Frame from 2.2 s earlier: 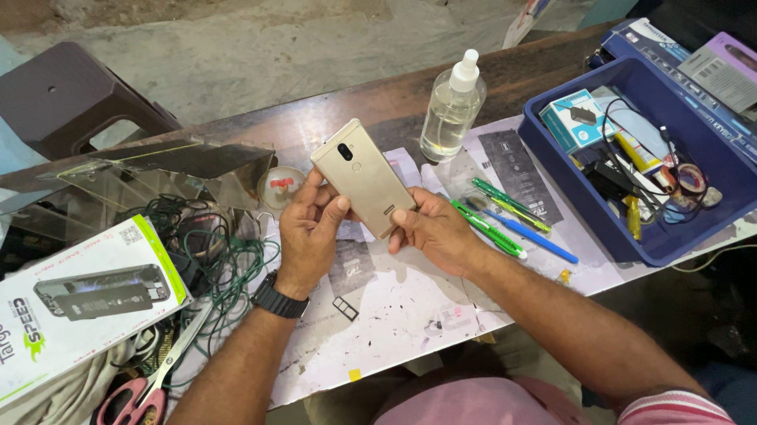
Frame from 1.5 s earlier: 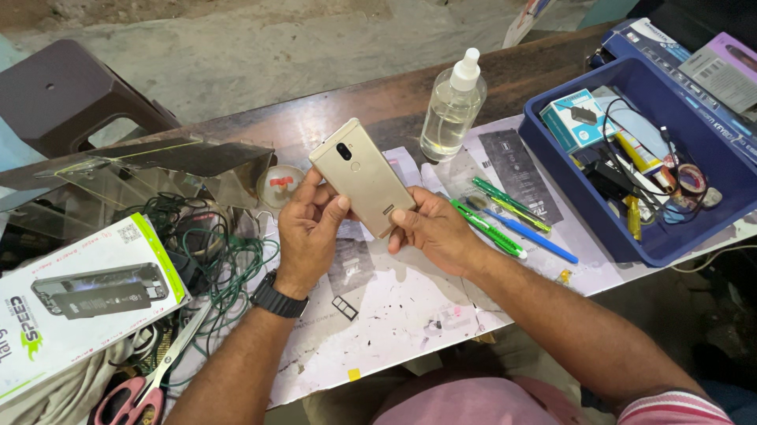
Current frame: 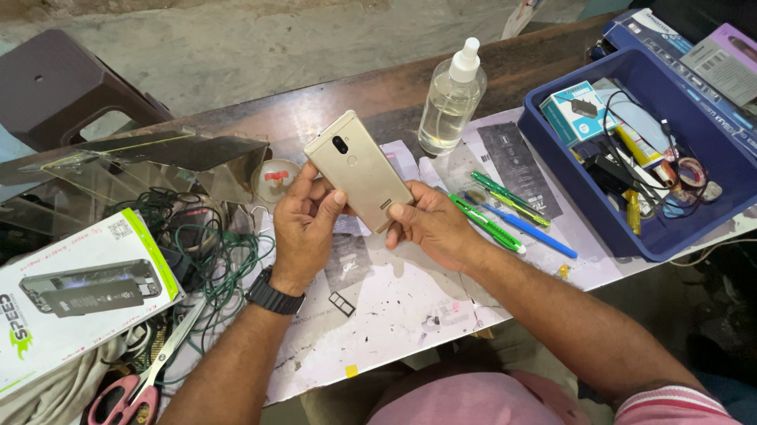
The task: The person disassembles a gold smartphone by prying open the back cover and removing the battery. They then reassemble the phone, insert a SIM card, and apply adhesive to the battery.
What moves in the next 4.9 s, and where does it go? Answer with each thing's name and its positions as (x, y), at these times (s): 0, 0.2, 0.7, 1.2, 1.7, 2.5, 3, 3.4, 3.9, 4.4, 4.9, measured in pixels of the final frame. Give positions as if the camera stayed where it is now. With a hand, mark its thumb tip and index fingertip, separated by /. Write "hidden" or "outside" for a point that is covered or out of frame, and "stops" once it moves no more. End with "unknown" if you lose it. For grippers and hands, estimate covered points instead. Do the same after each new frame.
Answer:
gold smartphone with white front: (358, 171) (359, 171) (359, 171) (358, 171) (358, 171) (355, 172) (354, 172) (354, 172) (354, 172) (350, 211) (370, 225)
left hand: (343, 192)/(332, 150) (343, 192)/(331, 149) (342, 192)/(331, 150) (342, 192)/(329, 149) (343, 192)/(329, 149) (335, 191)/(324, 149) (335, 190)/(322, 148) (335, 191)/(323, 148) (335, 189)/(326, 151) (321, 190)/(337, 167) (337, 197)/(361, 191)
right hand: (396, 204)/(386, 205) (397, 204)/(385, 205) (397, 204)/(387, 206) (399, 199)/(386, 204) (399, 199)/(384, 203) (397, 204)/(381, 205) (397, 204)/(380, 206) (396, 204)/(381, 207) (394, 205)/(382, 203) (398, 232)/(392, 218) (384, 259)/(393, 231)

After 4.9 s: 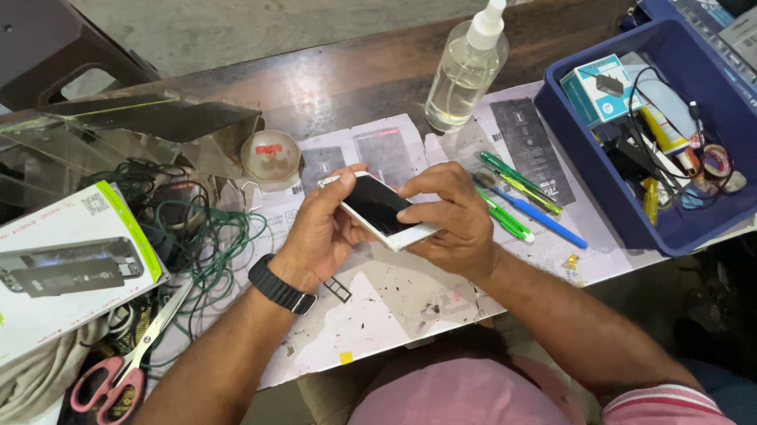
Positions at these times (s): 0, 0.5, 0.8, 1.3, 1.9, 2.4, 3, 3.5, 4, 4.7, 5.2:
gold smartphone with white front: (378, 208) (375, 209) (348, 176) (364, 183) (367, 183) (369, 181) (369, 183) (382, 191) (385, 197) stops
left hand: (344, 175)/(369, 170) (353, 175)/(372, 172) (328, 169)/(333, 153) (345, 190)/(354, 159) (347, 181)/(351, 160) (351, 181)/(352, 154) (339, 168)/(323, 132) (353, 175)/(368, 165) (355, 175)/(379, 180) stops
right hand: (392, 245)/(404, 217) (386, 248)/(400, 220) (378, 262)/(392, 164) (389, 221)/(385, 170) (393, 217)/(392, 168) (396, 214)/(391, 178) (407, 213)/(397, 166) (407, 218)/(403, 193) (405, 220)/(403, 197) (396, 227)/(402, 201) (397, 227)/(401, 200)

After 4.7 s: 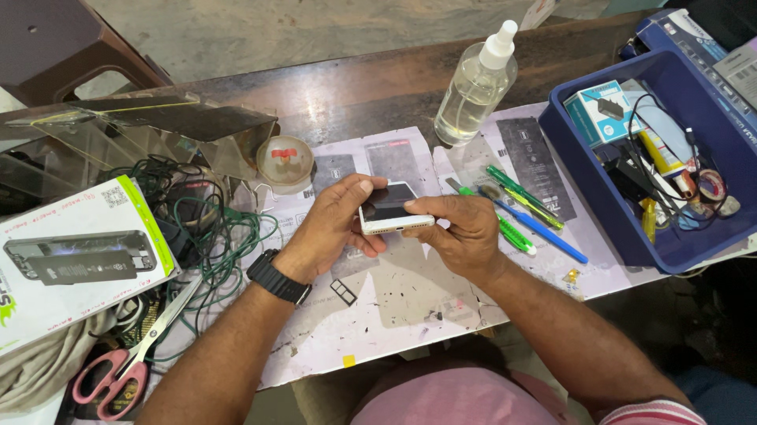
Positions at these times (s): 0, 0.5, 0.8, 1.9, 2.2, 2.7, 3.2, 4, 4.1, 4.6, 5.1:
gold smartphone with white front: (393, 207) (394, 206) (394, 207) (387, 195) (404, 182) (405, 186) (413, 190) (415, 201) (415, 203) (427, 207) (415, 206)
small black SIM card tray: (343, 292) (343, 292) (343, 292) (343, 292) (343, 292) hidden hidden (374, 178) (373, 178) (383, 188) (389, 196)
left hand: (365, 182)/(388, 189) (366, 183)/(389, 189) (365, 182)/(388, 189) (366, 194)/(332, 139) (328, 292)/(332, 289) (340, 303)/(350, 306) (354, 257)/(348, 253) (358, 188)/(354, 202) (357, 187)/(358, 203) (357, 195)/(381, 196) (364, 200)/(389, 200)
right hand: (406, 234)/(413, 209) (407, 234)/(411, 208) (407, 234)/(413, 209) (399, 206)/(393, 179) (412, 189)/(407, 169) (415, 193)/(406, 174) (423, 190)/(409, 176) (431, 191)/(405, 192) (434, 188)/(408, 196) (433, 178)/(398, 204) (431, 186)/(403, 209)

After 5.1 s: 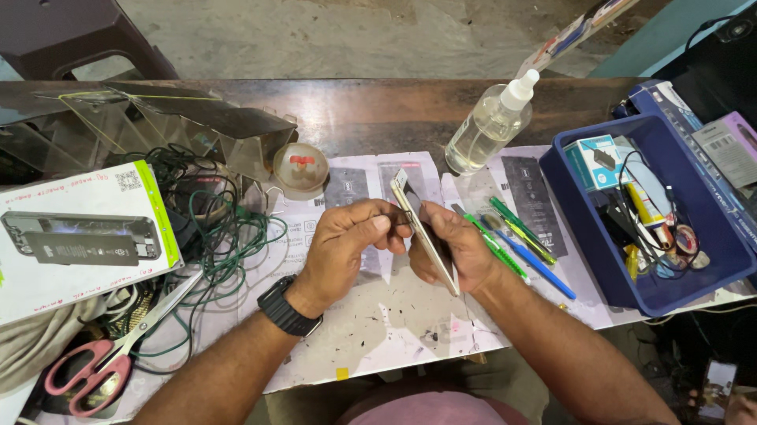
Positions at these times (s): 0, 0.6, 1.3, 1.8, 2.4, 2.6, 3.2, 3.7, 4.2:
gold smartphone with white front: (425, 230) (423, 228) (421, 215) (423, 218) (418, 216) (419, 215) (416, 215) (425, 215) (420, 225)
small black SIM card tray: (399, 217) (395, 218) (381, 204) (378, 206) (374, 203) (377, 199) (375, 198) (392, 192) (381, 205)
left hand: (382, 219)/(403, 222) (379, 218)/(398, 224) (368, 207)/(389, 207) (365, 208)/(385, 207) (360, 208)/(379, 209) (368, 201)/(374, 218) (369, 197)/(369, 181) (373, 205)/(385, 192) (368, 205)/(373, 195)
right hand: (443, 213)/(412, 231) (443, 212)/(404, 216) (435, 214)/(422, 194) (439, 218)/(422, 200) (434, 218)/(418, 201) (434, 215)/(418, 197) (435, 217)/(419, 197) (445, 211)/(422, 189) (439, 213)/(412, 201)

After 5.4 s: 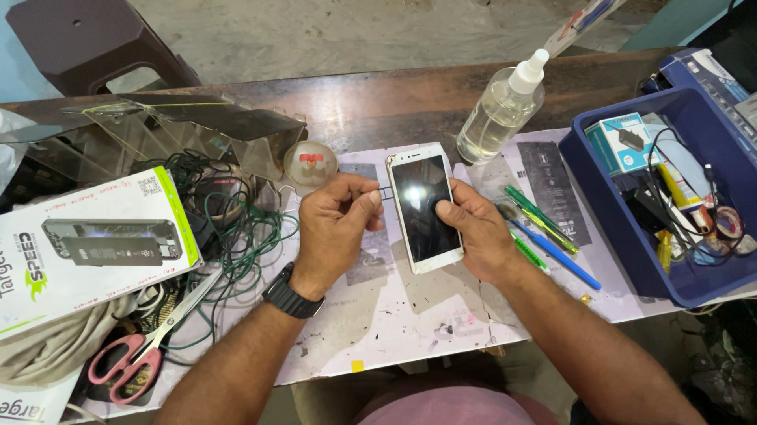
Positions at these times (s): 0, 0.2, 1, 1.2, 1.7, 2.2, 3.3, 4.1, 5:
gold smartphone with white front: (425, 207) (425, 207) (433, 221) (433, 222) (458, 216) (457, 229) (418, 211) (407, 219) (403, 219)
small black SIM card tray: (383, 194) (383, 193) (400, 208) (400, 211) (407, 220) hidden (404, 264) stops
left hand: (375, 195)/(379, 190) (374, 194)/(378, 190) (398, 216)/(398, 202) (398, 219)/(397, 207) (401, 223)/(404, 221) (421, 271)/(408, 269) (396, 219)/(394, 201) (400, 228)/(396, 210) (398, 228)/(393, 205)
right hand: (443, 204)/(422, 188) (441, 204)/(422, 188) (449, 194)/(420, 206) (449, 196)/(421, 208) (468, 187)/(424, 199) (465, 199)/(425, 216) (436, 236)/(442, 204) (411, 231)/(419, 211) (412, 229)/(421, 210)

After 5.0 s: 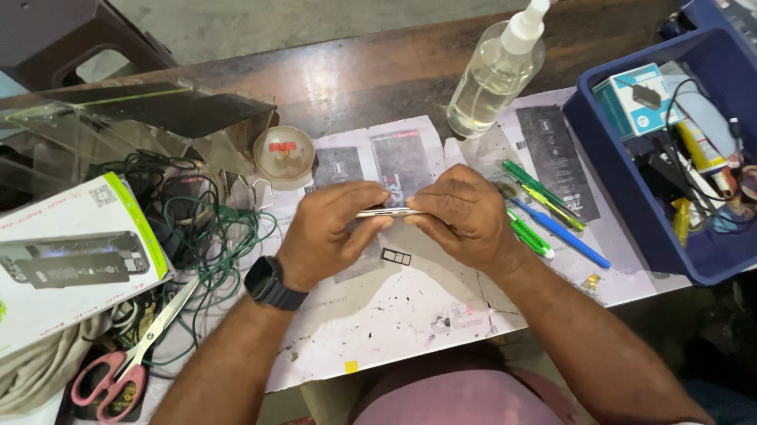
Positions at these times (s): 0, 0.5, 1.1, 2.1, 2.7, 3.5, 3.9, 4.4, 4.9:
gold smartphone with white front: (394, 213) (399, 202) (415, 204) (422, 198) (431, 198) (459, 190) (442, 190) (495, 161) (492, 167)
small black SIM card tray: (396, 256) (396, 256) (396, 256) (396, 256) (396, 256) (396, 254) (396, 253) (426, 216) hidden
left hand: (388, 223)/(381, 198) (379, 213)/(369, 199) (382, 212)/(376, 200) (393, 212)/(388, 201) (390, 220)/(383, 207) (385, 260)/(392, 246) (382, 256)/(387, 252) (409, 236)/(421, 215) (438, 217)/(440, 218)
right hand: (405, 221)/(413, 201) (421, 214)/(428, 193) (440, 214)/(449, 195) (433, 220)/(438, 206) (459, 221)/(435, 204) (475, 193)/(452, 139) (454, 192)/(437, 147) (507, 173)/(488, 131) (512, 167)/(492, 128)

